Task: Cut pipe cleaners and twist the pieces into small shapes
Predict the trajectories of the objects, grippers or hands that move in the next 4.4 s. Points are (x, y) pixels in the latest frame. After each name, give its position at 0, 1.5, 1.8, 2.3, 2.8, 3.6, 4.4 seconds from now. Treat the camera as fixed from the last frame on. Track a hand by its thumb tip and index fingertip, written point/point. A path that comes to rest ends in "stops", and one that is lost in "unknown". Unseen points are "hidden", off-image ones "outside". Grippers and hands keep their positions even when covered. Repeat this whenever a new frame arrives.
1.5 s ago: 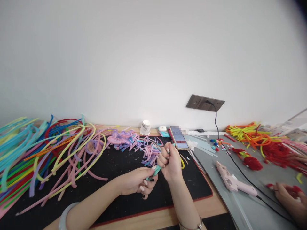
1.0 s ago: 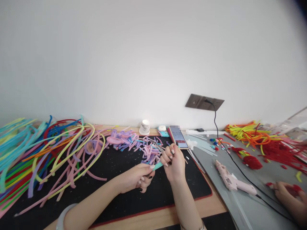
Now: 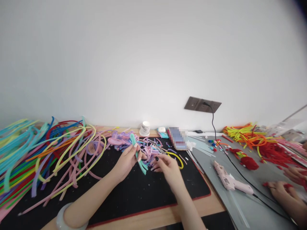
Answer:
mint green pipe cleaner bunch: (137, 154) (133, 146) (133, 146) (139, 150) (140, 152) (144, 155) (127, 156)
scissors with red and yellow handles: (169, 154) (173, 166) (162, 169) (162, 165) (162, 167) (162, 167) (176, 160)
left hand: (139, 145)/(140, 152) (134, 148)/(132, 155) (134, 148)/(132, 154) (136, 153)/(137, 158) (135, 155)/(136, 160) (136, 158)/(139, 161) (125, 159)/(125, 162)
right hand: (159, 159)/(156, 158) (189, 164)/(166, 179) (173, 166)/(159, 185) (170, 157)/(160, 181) (168, 160)/(163, 182) (172, 157)/(164, 182) (183, 155)/(176, 173)

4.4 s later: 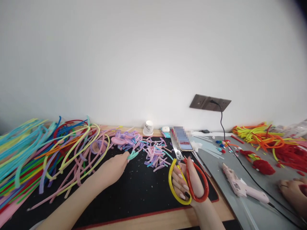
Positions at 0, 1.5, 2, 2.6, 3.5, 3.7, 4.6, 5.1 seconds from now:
mint green pipe cleaner bunch: (130, 157) (129, 168) stops
scissors with red and yellow handles: (181, 162) (179, 159) (180, 159) (172, 155) (167, 166) stops
sky blue pipe cleaner bunch: hidden hidden hidden (3, 99) (135, 153) (139, 154) (154, 146) (153, 142)
left hand: (128, 159)/(128, 162) (41, 139)/(29, 143) unknown
right hand: (189, 157)/(181, 177) (184, 156)/(177, 172) (184, 156)/(177, 172) (171, 156)/(177, 162) (152, 149)/(155, 159) (156, 150)/(158, 158) (156, 147)/(158, 153) (155, 144)/(148, 144)

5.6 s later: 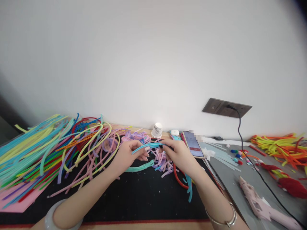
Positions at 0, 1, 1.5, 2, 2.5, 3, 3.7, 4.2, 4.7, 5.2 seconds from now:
sky blue pipe cleaner bunch: (163, 146) (170, 154) (172, 154) (185, 172) (172, 174) (174, 173) (173, 176) (169, 177) (168, 177) (163, 178)
right hand: (165, 147)/(160, 152) (165, 150)/(164, 159) (164, 150)/(165, 160) (169, 148)/(167, 156) (171, 146)/(167, 152) (167, 149)/(166, 158) (164, 153)/(162, 159) (163, 156)/(160, 159) (165, 159)/(154, 152) (162, 159)/(151, 154)

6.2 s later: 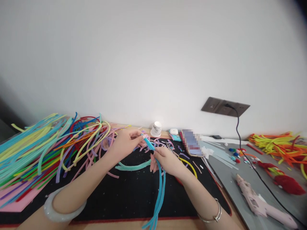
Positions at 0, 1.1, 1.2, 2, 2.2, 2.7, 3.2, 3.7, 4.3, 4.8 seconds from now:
sky blue pipe cleaner bunch: (161, 176) (141, 153) (142, 157) (142, 180) (147, 176) (153, 160) (150, 160) (154, 170) (160, 173) (157, 170)
left hand: (146, 137)/(145, 140) (113, 140)/(112, 144) (112, 147)/(111, 150) (157, 173)/(153, 168) (157, 169)/(156, 179) (155, 147)/(149, 153) (153, 144)/(144, 149) (154, 153)/(147, 155) (155, 158)/(149, 161) (152, 157)/(146, 158)
right hand: (153, 153)/(153, 161) (173, 165)/(172, 173) (176, 165)/(176, 174) (175, 165)/(175, 170) (178, 163)/(176, 167) (171, 159)/(170, 163) (164, 168)/(157, 174) (157, 165)/(157, 167) (151, 165)/(149, 173) (151, 170)/(154, 177)

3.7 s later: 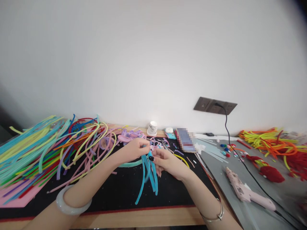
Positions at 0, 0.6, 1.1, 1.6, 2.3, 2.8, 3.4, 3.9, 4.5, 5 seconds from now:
sky blue pipe cleaner bunch: (148, 163) (154, 166) (152, 163) (150, 162) (150, 169) (148, 167) (150, 163) (151, 168) stops
left hand: (149, 148)/(142, 150) (149, 153)/(144, 155) (147, 152)/(141, 152) (149, 148)/(141, 150) (150, 148)/(142, 149) (148, 147)/(141, 150) (148, 143)/(141, 154) (151, 144)/(147, 156) (149, 145)/(145, 155) (149, 149)/(144, 159)
right hand: (151, 158)/(152, 161) (146, 158)/(144, 166) (145, 163)/(149, 170) (151, 157)/(154, 168) (147, 160)/(147, 169) (148, 157)/(149, 164) (150, 152)/(150, 155) (151, 152)/(151, 157) stops

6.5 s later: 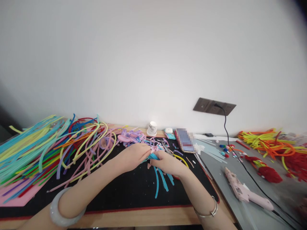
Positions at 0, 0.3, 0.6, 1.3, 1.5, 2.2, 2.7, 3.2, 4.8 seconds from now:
scissors with red and yellow handles: (173, 155) (173, 155) (173, 155) (173, 155) (173, 155) (173, 155) (171, 157) (180, 153) (167, 168)
sky blue pipe cleaner bunch: (158, 167) (157, 168) (153, 161) (150, 155) (150, 154) (144, 154) (139, 156) (139, 153) (149, 154)
left hand: (151, 151)/(147, 158) (150, 152)/(145, 159) (147, 149)/(139, 158) (143, 138)/(140, 146) (144, 135)/(142, 143) (148, 144)/(149, 152) (146, 145)/(144, 154) (143, 145)/(141, 155) (147, 157)/(144, 162)

